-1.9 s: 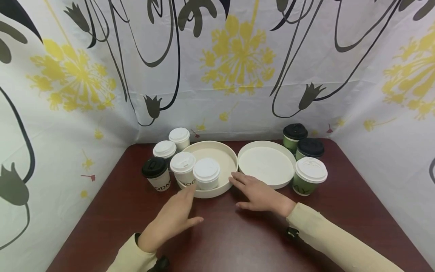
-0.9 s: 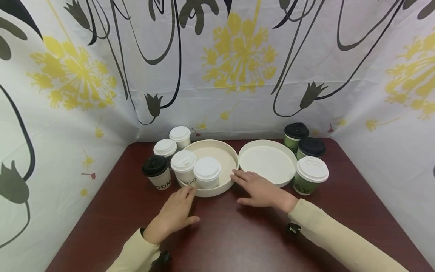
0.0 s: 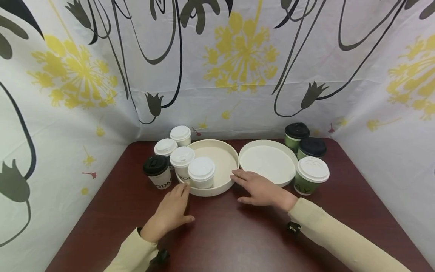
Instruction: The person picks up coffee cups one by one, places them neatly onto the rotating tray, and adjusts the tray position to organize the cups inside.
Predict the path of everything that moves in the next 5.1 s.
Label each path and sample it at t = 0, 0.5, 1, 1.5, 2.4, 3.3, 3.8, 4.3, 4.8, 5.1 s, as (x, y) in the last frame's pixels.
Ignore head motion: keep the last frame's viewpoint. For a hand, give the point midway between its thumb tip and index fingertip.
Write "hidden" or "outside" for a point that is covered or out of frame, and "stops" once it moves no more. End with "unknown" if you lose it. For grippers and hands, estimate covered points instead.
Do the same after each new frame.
white cup with white lid: (183, 162) (182, 161) (182, 159) (182, 157) (184, 153) (186, 150) (186, 149) (188, 148) (190, 146) (191, 146)
white cup with white lid: (202, 172) (200, 172) (197, 172) (196, 172) (190, 171) (188, 169) (187, 169) (185, 168) stops
left hand: (196, 202) (213, 208) (227, 204) (224, 204) (215, 210) (214, 208) (218, 208) (214, 208) (211, 200) (210, 200)

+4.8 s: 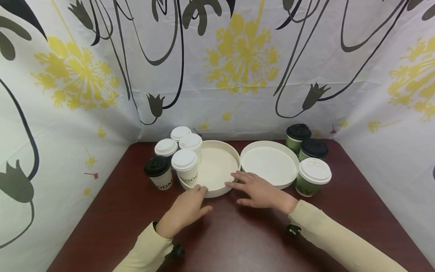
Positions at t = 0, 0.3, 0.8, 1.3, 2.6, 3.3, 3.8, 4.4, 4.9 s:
left hand: (213, 202) (211, 201) (209, 201) (207, 200) (174, 164) (168, 162) (167, 162) (168, 163) (170, 167)

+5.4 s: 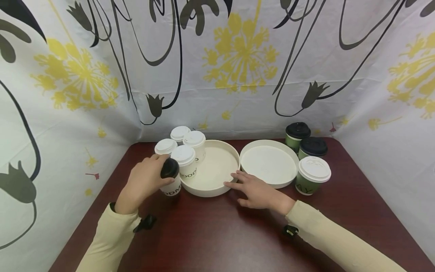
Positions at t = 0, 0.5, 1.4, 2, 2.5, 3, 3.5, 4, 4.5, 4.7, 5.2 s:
white cup with black lid: (168, 177) (177, 175) (192, 170) (195, 170) (197, 170) (199, 172) stops
left hand: (175, 167) (184, 167) (200, 162) (204, 161) (206, 161) (208, 164) (209, 165) stops

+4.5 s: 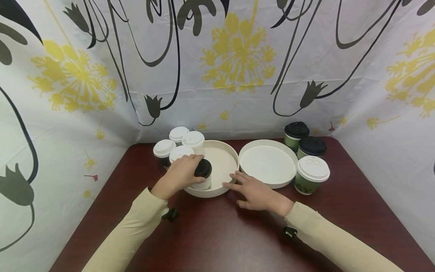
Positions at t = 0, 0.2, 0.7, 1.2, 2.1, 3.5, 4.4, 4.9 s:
white cup with black lid: (199, 175) (199, 174) (199, 175) (199, 175) (198, 175) (194, 173) (192, 172) (190, 171)
left hand: (208, 168) (208, 168) (208, 168) (220, 177) (228, 204) (221, 198) (215, 199) (213, 200)

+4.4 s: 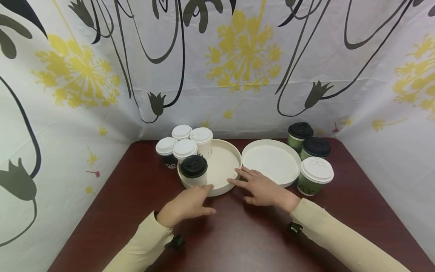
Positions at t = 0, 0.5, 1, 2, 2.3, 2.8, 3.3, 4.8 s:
white cup with black lid: (195, 171) (194, 170) (192, 170) (190, 169) (189, 167) (187, 165) stops
white cup with white lid: (203, 142) (204, 142) (205, 142) (208, 141) (210, 141) (213, 142) (216, 142) (218, 142)
white cup with white lid: (185, 153) (186, 152) (186, 150) (188, 148) (190, 147) (192, 146) (194, 145) (196, 145)
left hand: (218, 199) (216, 200) (224, 200) (220, 200) (217, 199) (211, 198) (207, 196) (185, 166)

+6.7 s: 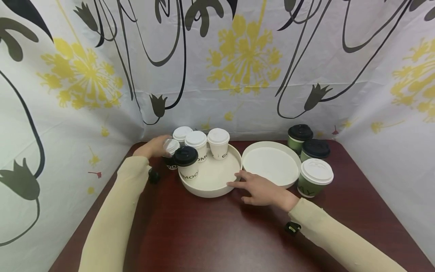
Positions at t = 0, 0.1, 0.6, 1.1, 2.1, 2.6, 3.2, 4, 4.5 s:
black cup with white lid: (169, 154) (169, 154) (170, 154) (170, 154) (169, 155) (166, 152) (163, 146) (163, 133) (167, 129)
left hand: (175, 146) (175, 146) (174, 146) (175, 146) (173, 145) (171, 142) (167, 135) (166, 120) (169, 116)

